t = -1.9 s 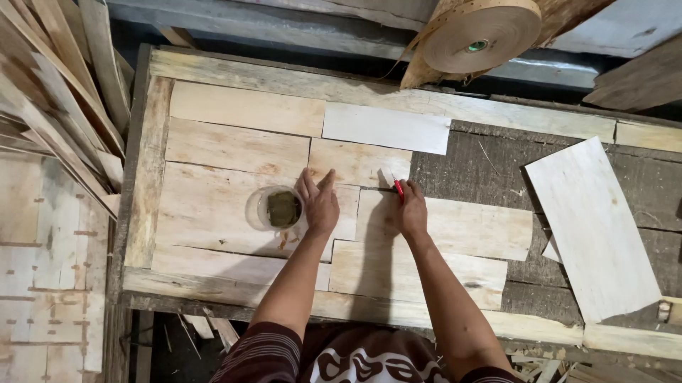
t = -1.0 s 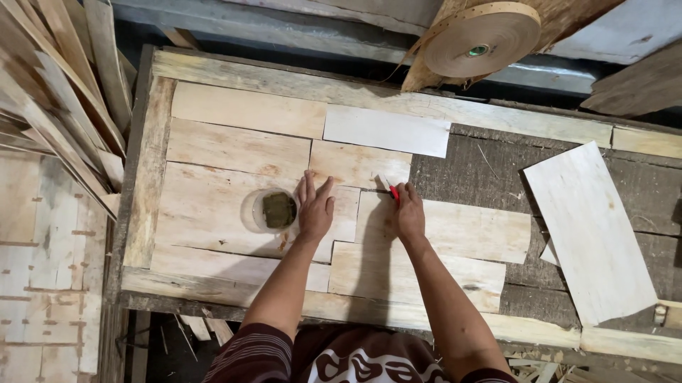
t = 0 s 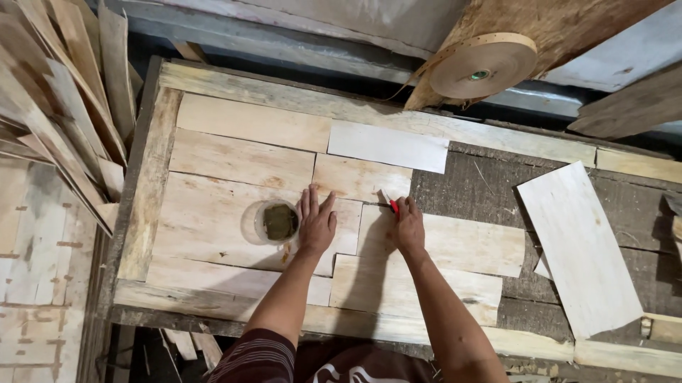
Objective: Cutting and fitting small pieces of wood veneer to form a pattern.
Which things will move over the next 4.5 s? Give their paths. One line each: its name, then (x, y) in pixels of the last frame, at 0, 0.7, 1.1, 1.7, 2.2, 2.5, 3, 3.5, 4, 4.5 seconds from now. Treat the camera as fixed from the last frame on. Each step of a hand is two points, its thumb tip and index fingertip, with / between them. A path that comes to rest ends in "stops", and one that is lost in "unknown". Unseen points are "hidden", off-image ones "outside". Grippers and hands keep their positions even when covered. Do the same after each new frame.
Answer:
red utility knife: (394, 206) (391, 206) (391, 206) (392, 207) (390, 209) (395, 210) (395, 209) (401, 209) (408, 207) (415, 207)
left hand: (334, 212)/(333, 190) (335, 211)/(335, 190) (335, 211)/(335, 189) (336, 213)/(336, 191) (328, 214)/(330, 195) (324, 218)/(326, 200) (322, 220)/(322, 201) (321, 220)/(317, 195) stops
right hand: (393, 218)/(400, 197) (398, 215)/(402, 198) (396, 212)/(401, 195) (400, 219)/(404, 196) (395, 213)/(403, 198) (399, 213)/(407, 197) (399, 212)/(407, 198) (403, 215)/(408, 200) (409, 209)/(413, 198) (412, 205)/(405, 211)

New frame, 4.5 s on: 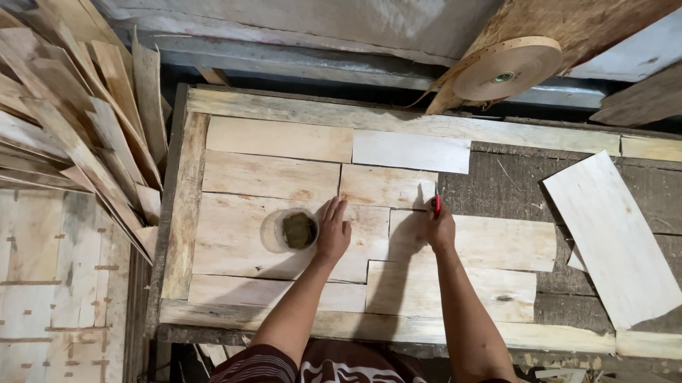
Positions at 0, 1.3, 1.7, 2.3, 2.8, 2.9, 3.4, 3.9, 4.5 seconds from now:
red utility knife: (437, 204) (435, 259) (429, 258) (461, 190) (465, 182) (469, 182) (477, 187) (484, 227) (449, 252)
small tan veneer piece: (388, 187) (372, 264) (354, 270) stops
narrow white veneer strip: (410, 151) (410, 151) (410, 151) (410, 151) (406, 155) (406, 155) (408, 158) (412, 206) (375, 276)
left hand: (347, 221)/(344, 199) (336, 231)/(329, 216) (336, 229)/(327, 214) (355, 186)/(335, 169) (361, 182)/(344, 165) (361, 181)/(347, 167) (363, 190)/(357, 176) (341, 233)/(339, 215) (305, 241)/(294, 222)
right hand: (434, 203)/(426, 209) (427, 263)/(422, 264) (424, 260)/(422, 262) (452, 185)/(454, 181) (456, 180)/(463, 177) (458, 179)/(461, 176) (465, 182)/(466, 181) (474, 222)/(474, 218) (440, 254)/(438, 251)

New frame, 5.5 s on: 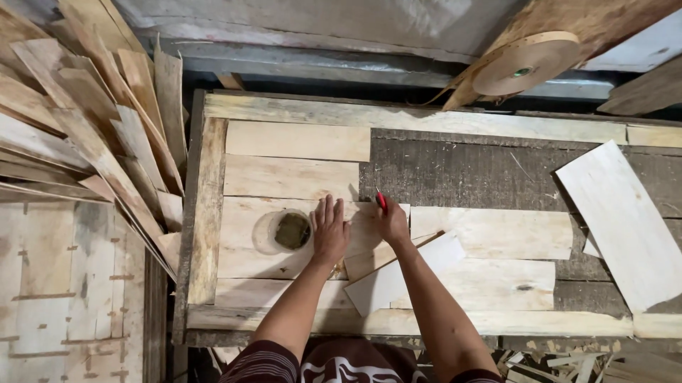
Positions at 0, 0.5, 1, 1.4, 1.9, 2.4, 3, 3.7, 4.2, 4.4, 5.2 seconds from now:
red utility knife: (382, 201) (362, 186) (360, 186) (359, 187) (362, 187) (364, 183) (364, 184) (393, 214) (439, 232) (466, 236) (587, 239)
curled white veneer strip: (591, 247) (591, 247) (591, 247) (591, 247) (591, 247) (591, 247) (591, 247) (591, 247) (591, 247) (591, 247) (606, 261)
left hand: (350, 222)/(340, 198) (350, 223)/(339, 198) (350, 223)/(339, 198) (351, 222)/(339, 198) (353, 223)/(338, 198) (352, 225)/(340, 200) (353, 224)/(340, 200) (358, 231)/(351, 206) (391, 240)/(386, 241) (428, 242)/(418, 244) (516, 246)/(511, 245)
right hand: (380, 207)/(380, 200) (361, 192)/(361, 181) (360, 194)/(359, 178) (361, 195)/(358, 179) (361, 196)/(358, 180) (359, 190)/(360, 181) (360, 191)/(362, 180) (391, 218)/(392, 206) (432, 232)/(431, 230) (455, 235)/(455, 244) (589, 227)/(590, 219)

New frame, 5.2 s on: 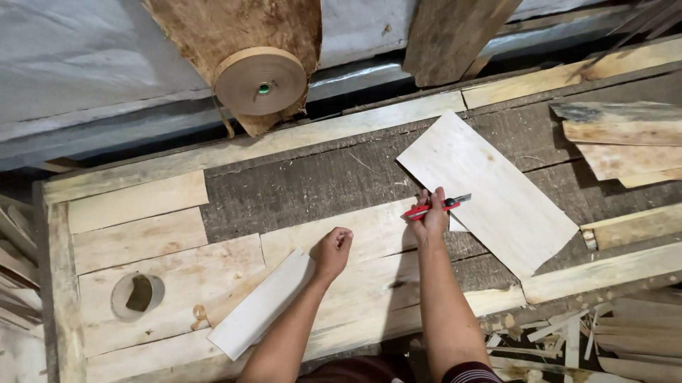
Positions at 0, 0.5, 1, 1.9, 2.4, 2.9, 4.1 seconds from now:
red utility knife: (439, 206) (442, 217) (386, 207) (308, 210) (309, 210) (310, 211) (380, 237)
large pale veneer sheet: (487, 194) (480, 186) (412, 157) (315, 167) (315, 169) (317, 170) (326, 215)
curled white veneer strip: (457, 224) (569, 213) (533, 190) (533, 199) stops
left hand: (351, 235)/(350, 234) (370, 202)/(365, 198) (320, 198)/(325, 197) (247, 218)/(249, 213) (249, 219)/(250, 215) (250, 219)/(252, 215) (234, 229)/(258, 228)
right hand: (436, 195)/(440, 186) (430, 205)/(432, 199) (370, 204)/(371, 197) (294, 212)/(292, 207) (295, 213)/(293, 208) (296, 214)/(294, 207) (367, 250)/(374, 228)

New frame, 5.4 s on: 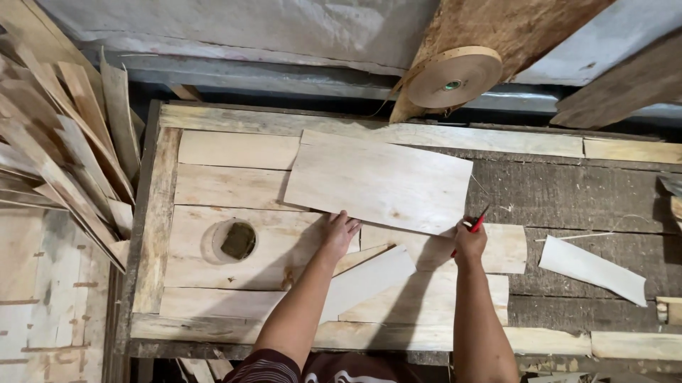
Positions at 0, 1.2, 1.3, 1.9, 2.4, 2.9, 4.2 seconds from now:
red utility knife: (476, 224) (479, 206) (479, 205) (481, 205) (479, 205) stops
large pale veneer sheet: (377, 183) (392, 176) (392, 175) (399, 175) (395, 176) (394, 176) (403, 175)
left hand: (344, 212)/(342, 207) (317, 212)/(306, 196) (317, 213)/(307, 196) (321, 214)/(315, 201) (321, 214)/(315, 202) (323, 217)/(316, 203) (330, 222)/(326, 209)
right hand: (459, 222)/(464, 216) (468, 210)/(473, 201) (468, 209)/(472, 201) (472, 209)/(477, 199) (473, 202)/(472, 204) (472, 202)/(467, 205) (469, 202)/(465, 205)

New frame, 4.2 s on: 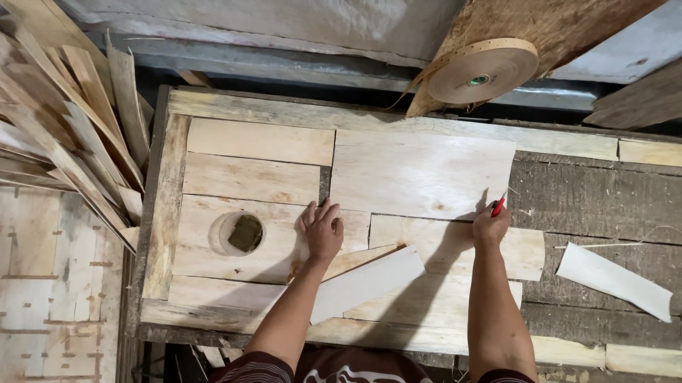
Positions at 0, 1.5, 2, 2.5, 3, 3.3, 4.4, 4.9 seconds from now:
red utility knife: (498, 207) (495, 206) (445, 204) (413, 208) (413, 209) (414, 209) (438, 206) (481, 207)
right hand: (490, 207)/(485, 210) (490, 208)/(492, 205) (455, 202)/(443, 201) (410, 211)/(417, 197) (416, 211)/(417, 197) (418, 213)/(418, 197) (441, 205)/(438, 195) (476, 204)/(483, 202)

